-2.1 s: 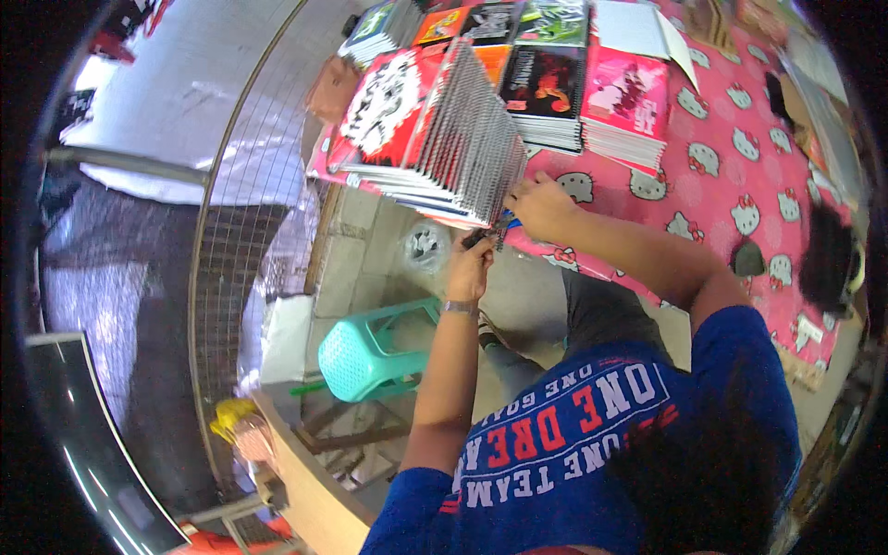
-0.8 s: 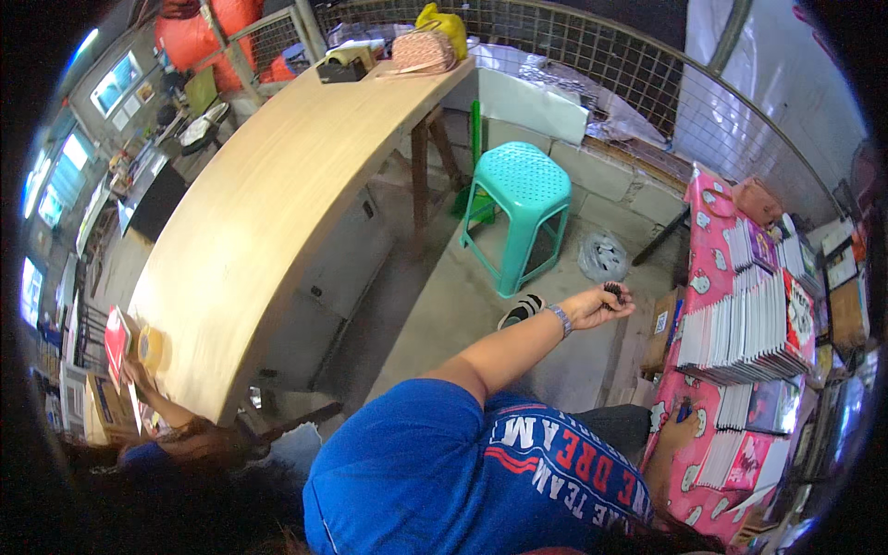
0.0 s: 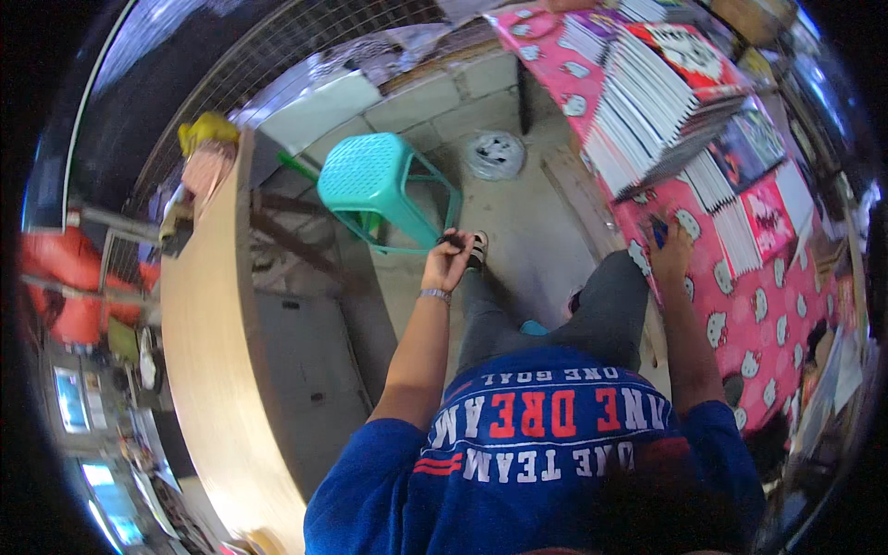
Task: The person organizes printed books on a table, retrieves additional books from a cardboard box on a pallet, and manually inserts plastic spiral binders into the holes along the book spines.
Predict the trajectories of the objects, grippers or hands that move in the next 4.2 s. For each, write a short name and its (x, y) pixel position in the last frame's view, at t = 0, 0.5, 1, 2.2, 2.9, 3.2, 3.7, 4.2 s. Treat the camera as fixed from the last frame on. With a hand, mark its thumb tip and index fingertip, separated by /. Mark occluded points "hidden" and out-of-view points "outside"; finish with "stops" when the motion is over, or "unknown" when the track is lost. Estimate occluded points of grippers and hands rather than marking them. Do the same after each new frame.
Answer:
blue-handled cutting pliers: (658, 230) (660, 250) (660, 247) (630, 200) (629, 204) (628, 204) stops
bunch of black spiral offcuts: (451, 241) (470, 184) hidden hidden hidden hidden hidden hidden
left hand: (454, 251)/(452, 233) (449, 173)/(465, 170) (487, 250)/(481, 260) (612, 195)/(608, 189) (607, 193)/(606, 189) (608, 195)/(606, 192) (605, 199)/(604, 192) (604, 202)/(602, 194)
right hand: (652, 234)/(671, 224) (652, 256)/(672, 238) (654, 252)/(674, 235) (640, 212)/(642, 202) (641, 216)/(640, 209) (638, 211)/(640, 204) (634, 219)/(636, 209) (632, 221)/(634, 215)

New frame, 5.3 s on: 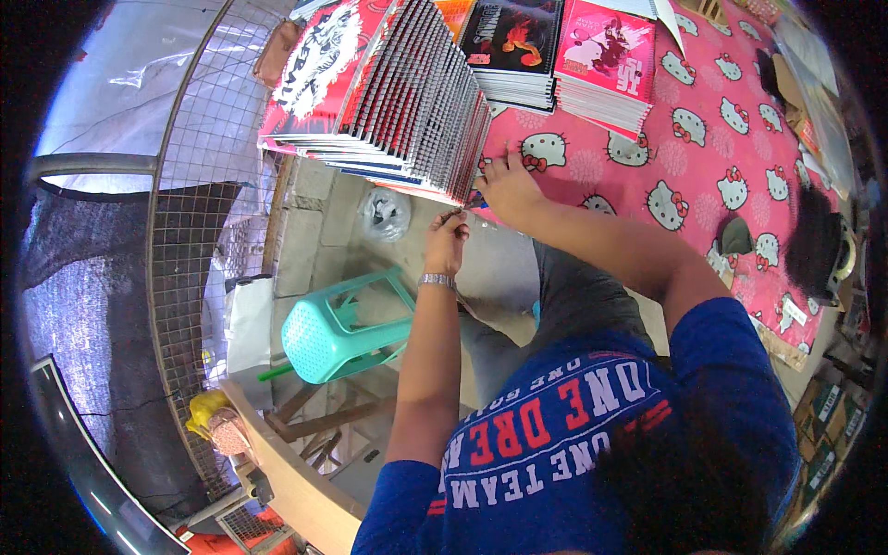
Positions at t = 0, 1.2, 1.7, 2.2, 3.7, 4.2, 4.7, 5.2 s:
blue-handled cutting pliers: (475, 203) (552, 205) (551, 204) (523, 171) hidden hidden hidden hidden
small black spiral offcuts: (452, 215) (421, 259) hidden hidden hidden hidden hidden hidden
left hand: (463, 213)/(458, 211) (416, 259)/(418, 251) (419, 306)/(423, 312) (386, 255)/(385, 254) (354, 84)/(340, 45) (349, 87)/(329, 50) (358, 70)/(341, 39) (366, 86)/(342, 19)
right hand: (494, 193)/(489, 181) (555, 217)/(557, 188) (551, 213)/(556, 185) (528, 192)/(530, 157) (615, 226)/(623, 199) stops

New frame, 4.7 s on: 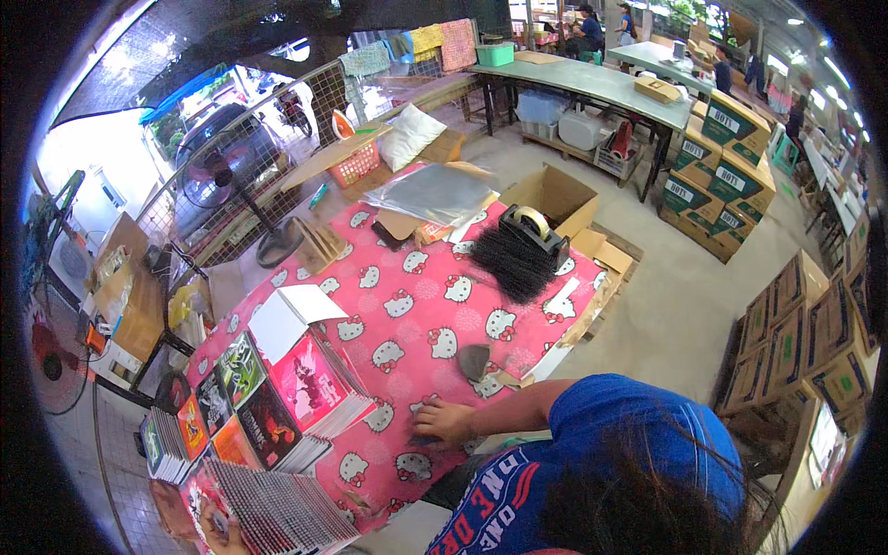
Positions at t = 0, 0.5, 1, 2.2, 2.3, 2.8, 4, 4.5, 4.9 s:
blue-handled cutting pliers: hidden hidden hidden (316, 486) (294, 519) (294, 541) (295, 530) (303, 533) (301, 534)
left hand: (233, 516)/(208, 503) (244, 527)/(202, 500) (242, 520)/(214, 499) (247, 519)/(213, 491) (246, 511)/(207, 485) (259, 521)/(224, 488) (266, 527)/(224, 491) stops
right hand: (431, 447)/(416, 431) (438, 444)/(420, 428) (437, 447)/(421, 430) (328, 499)/(301, 477) (315, 526)/(280, 511) (311, 547)/(277, 534) (303, 538)/(291, 534) stops

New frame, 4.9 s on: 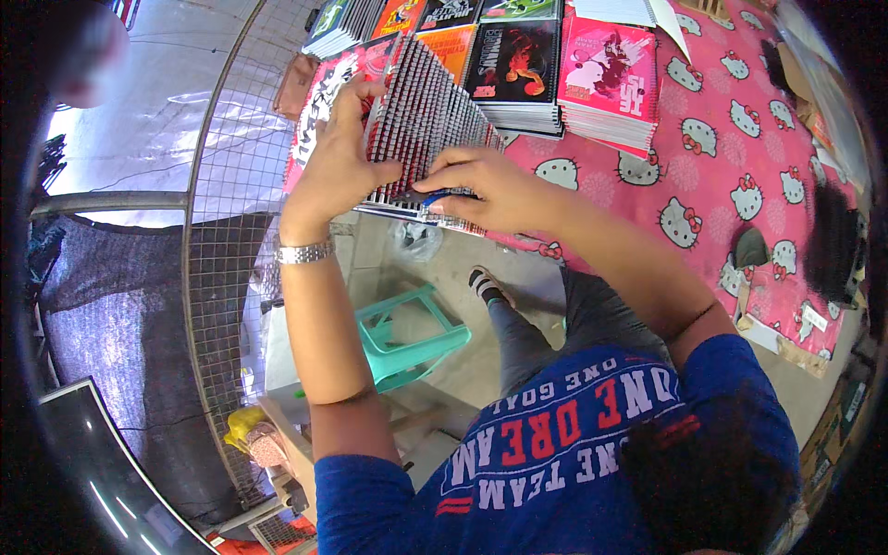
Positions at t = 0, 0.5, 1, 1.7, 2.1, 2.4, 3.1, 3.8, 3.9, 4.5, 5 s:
blue-handled cutting pliers: (437, 200) (440, 201) (433, 202) (444, 207) (449, 210) (441, 212) (451, 209) (456, 218) (445, 217) (461, 204) (462, 226)
right hand: (438, 213)/(420, 188) (442, 212)/(426, 189) (430, 220)/(414, 192) (446, 220)/(427, 190) (453, 217)/(438, 194) (452, 224)/(441, 213) (454, 226)/(439, 204) (457, 230)/(442, 208) (455, 234)/(442, 217) (461, 226)/(445, 205) (456, 228)/(447, 220)

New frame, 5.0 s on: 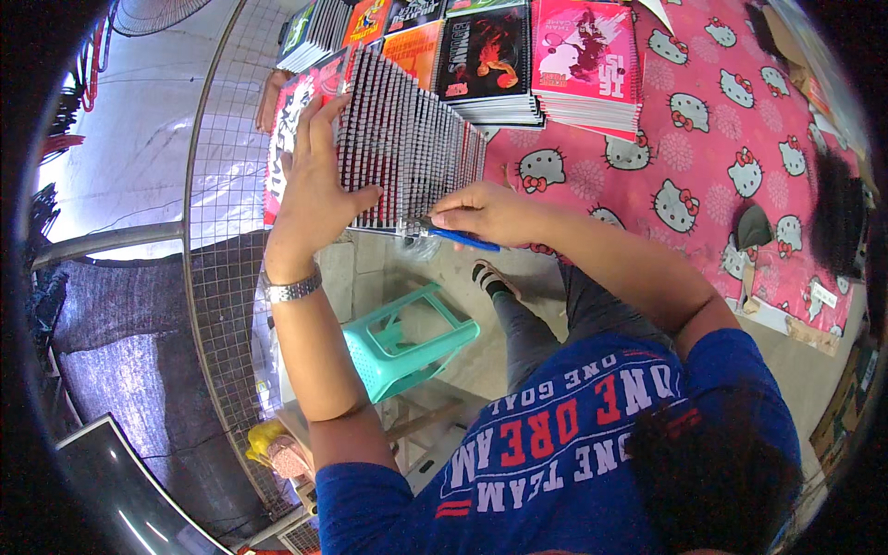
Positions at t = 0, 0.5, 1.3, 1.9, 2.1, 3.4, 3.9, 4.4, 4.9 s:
blue-handled cutting pliers: (447, 232) (449, 220) (455, 224) (458, 222) (462, 224) (468, 229) (470, 236) stops
right hand: (440, 235)/(431, 227) (446, 238)/(432, 218) (452, 243)/(442, 230) (457, 235)/(444, 220) (462, 243)/(448, 226) (467, 236)/(456, 223) (469, 240)/(459, 230) (477, 240)/(467, 229) (481, 244)/(466, 229)

